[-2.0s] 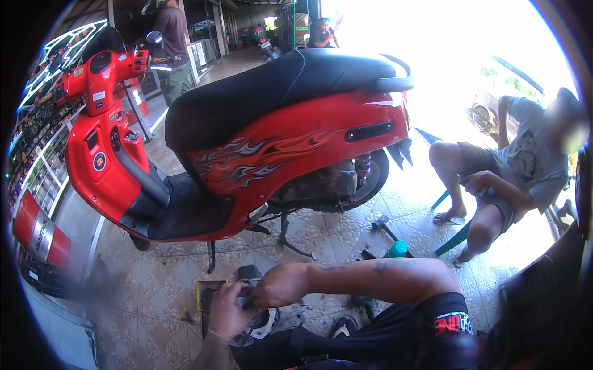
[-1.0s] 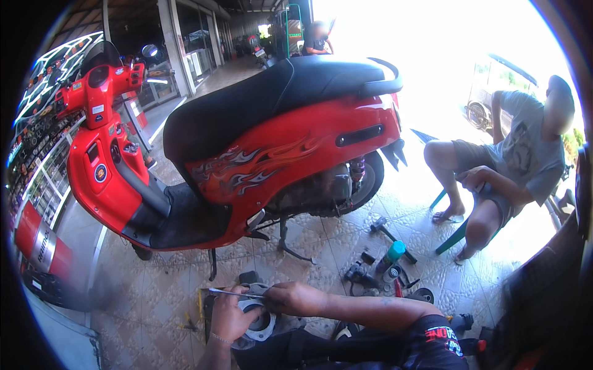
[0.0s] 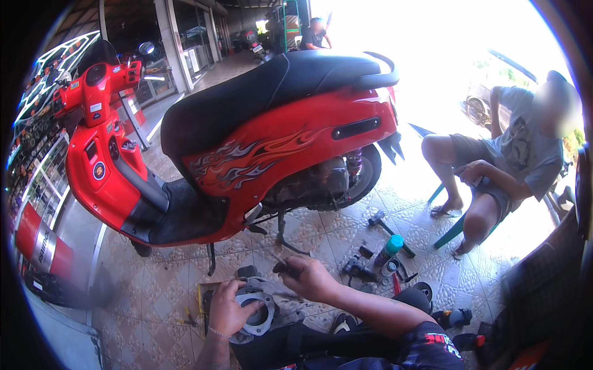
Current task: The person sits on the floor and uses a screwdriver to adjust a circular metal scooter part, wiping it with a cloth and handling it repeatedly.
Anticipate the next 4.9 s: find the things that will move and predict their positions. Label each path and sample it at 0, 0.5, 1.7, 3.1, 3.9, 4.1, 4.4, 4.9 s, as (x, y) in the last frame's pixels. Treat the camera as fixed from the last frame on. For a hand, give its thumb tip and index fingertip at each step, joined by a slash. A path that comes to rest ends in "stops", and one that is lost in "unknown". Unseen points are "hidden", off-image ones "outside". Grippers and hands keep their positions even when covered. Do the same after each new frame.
long screwdriver with black handle: (285, 266) (272, 274) (252, 271) (464, 303) hidden hidden hidden hidden
round metal clutch assembly: (252, 313) (251, 312) (244, 312) (221, 305) (220, 307) (226, 308) (238, 311) (240, 310)
left hand: (261, 304)/(244, 286) (260, 305)/(244, 285) (251, 304)/(236, 289) (223, 293)/(213, 277) (220, 292)/(208, 273) (228, 296)/(216, 276) (240, 303)/(228, 284) (244, 301)/(231, 286)
right hand: (283, 278)/(278, 269) (272, 297)/(271, 289) (256, 294)/(259, 287) (451, 308)/(454, 308) (409, 332)/(415, 332) (409, 332)/(416, 334) (420, 313)/(423, 312) (285, 293)/(292, 274)

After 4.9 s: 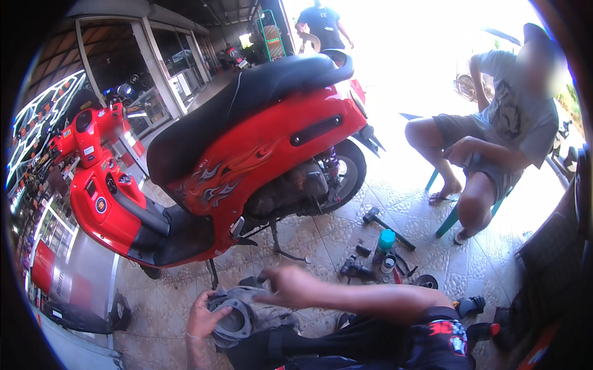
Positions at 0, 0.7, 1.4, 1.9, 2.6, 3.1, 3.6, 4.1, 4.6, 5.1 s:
long screwdriver with black handle: hidden (201, 285) (216, 279) (226, 275) (257, 296) (287, 311) (279, 321) (272, 321) (266, 323) (266, 327)
left hand: (232, 309)/(221, 296) (220, 308)/(215, 297) (213, 311)/(208, 300) (216, 309)/(208, 300) (222, 308)/(214, 297) (226, 308)/(215, 298) (237, 317)/(209, 295) (240, 319)/(205, 293) stops
right hand: (262, 298)/(271, 280) (223, 304)/(218, 289) (236, 320)/(244, 297) (227, 302)/(227, 291) (243, 313)/(249, 311) (310, 321)/(293, 307) (303, 328)/(286, 313) (300, 332)/(283, 318) (295, 334)/(275, 321) (298, 344)/(273, 325)

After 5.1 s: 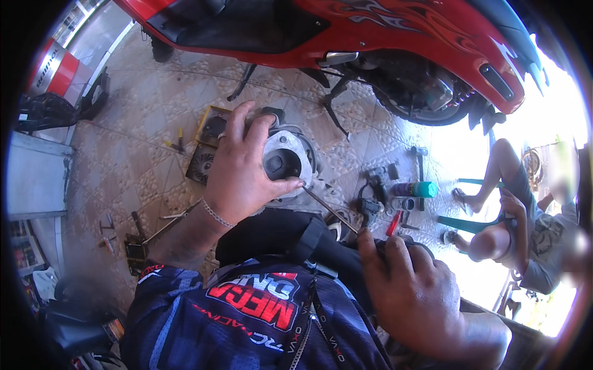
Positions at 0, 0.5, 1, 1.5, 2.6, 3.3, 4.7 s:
long screwdriver with black handle: (352, 228) (342, 215) (348, 223) (347, 214) (353, 229) (346, 212) (352, 223)
left hand: (291, 179)/(272, 117) (288, 179)/(266, 120) (287, 180)/(270, 122) (288, 177)/(273, 125) (286, 175)/(280, 125) (280, 167)/(275, 125) (282, 172)/(273, 125)
right hand: (387, 277)/(371, 236) (374, 262)/(365, 224) (367, 259)/(363, 222) (367, 255)/(364, 221) (370, 252)/(359, 215) (369, 239)/(362, 221) (374, 247)/(375, 232)

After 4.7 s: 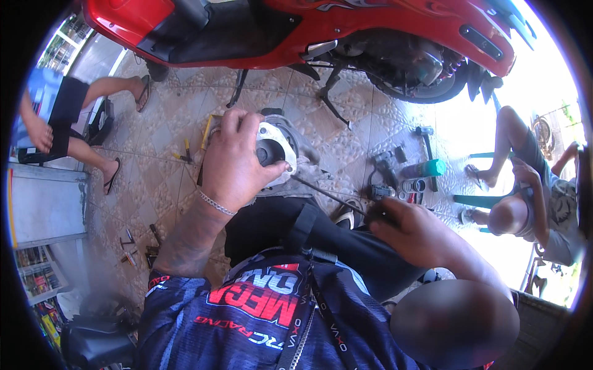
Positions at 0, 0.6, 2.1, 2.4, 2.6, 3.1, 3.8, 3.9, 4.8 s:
long screwdriver with black handle: (347, 204) (270, 158) (252, 175) (263, 182) (264, 178) (271, 149) (456, 202) (452, 221) (404, 259)
round metal clutch assembly: (269, 153) (271, 152) (263, 149) (262, 155) (263, 158) (266, 161) (266, 164) (265, 162) (237, 146)
left hand: (275, 164)/(260, 121) (277, 167)/(266, 123) (277, 171)/(260, 126) (273, 168)/(260, 127) (273, 167)/(259, 128) (273, 163)/(257, 130) (275, 160)/(256, 129) (274, 159)/(256, 128) (248, 130)/(237, 110)
right hand: (372, 227)/(373, 211) (301, 172)/(293, 157) (294, 177)/(286, 162) (293, 181)/(285, 164) (295, 178)/(287, 159) (296, 169)/(290, 151) (451, 216)/(454, 213) (449, 224)/(451, 224) (397, 265)/(402, 266)

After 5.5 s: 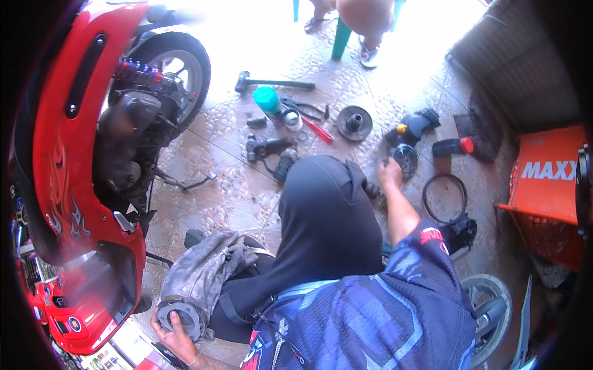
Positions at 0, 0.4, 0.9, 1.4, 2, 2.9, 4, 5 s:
round metal clutch assembly: (181, 319) (190, 314) (191, 312) (188, 312) (185, 311) (180, 309) (182, 316) (219, 207)
grey cloth rag: (208, 268) (208, 268) (208, 268) (208, 268) (208, 268) (208, 268) (208, 268) (208, 291)
left hand: (171, 312)/(159, 309) (184, 308)/(166, 306) (184, 307)/(166, 305) (182, 306)/(163, 305) (183, 311)/(162, 308) (209, 322)/(162, 311) (211, 325)/(162, 314) (206, 322)/(163, 312)
right hand: (380, 162)/(389, 159) (382, 182)/(384, 178) (371, 158)/(373, 157) (203, 237)/(192, 221) (179, 312)/(172, 285) (192, 309)/(167, 295) (206, 326)/(171, 320) (205, 203)/(219, 205)

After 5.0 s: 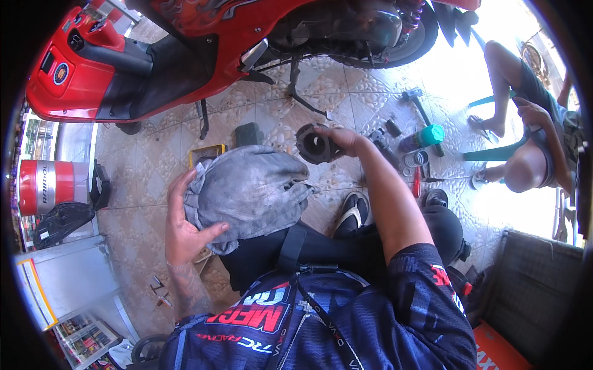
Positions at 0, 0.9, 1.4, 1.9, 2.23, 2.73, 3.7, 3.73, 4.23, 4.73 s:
round metal clutch assembly: (316, 143) (339, 154) (341, 154) (338, 153) (338, 150) (341, 145) (338, 151) (337, 151) (344, 148) (344, 148)
grey cloth rag: (248, 196) (251, 181) (246, 181) (244, 181) (244, 181) (242, 181) (243, 185) (243, 186) (250, 191) (272, 140)
left hand: (225, 225)/(191, 172) (226, 224)/(187, 168) (227, 224)/(187, 168) (229, 224)/(187, 167) (229, 225)/(189, 166) (229, 226)/(187, 166) (229, 227)/(180, 169) (228, 227)/(180, 169) (213, 217)/(174, 165) (204, 167)/(190, 141)
right hand: (313, 129)/(314, 141) (334, 165)/(340, 158) (335, 168)/(342, 158) (331, 170)/(341, 156) (340, 156)/(338, 155) (336, 158)/(344, 150) (330, 151)/(336, 144) (327, 147)/(333, 142) (250, 175)/(246, 158) (254, 74)/(260, 67)

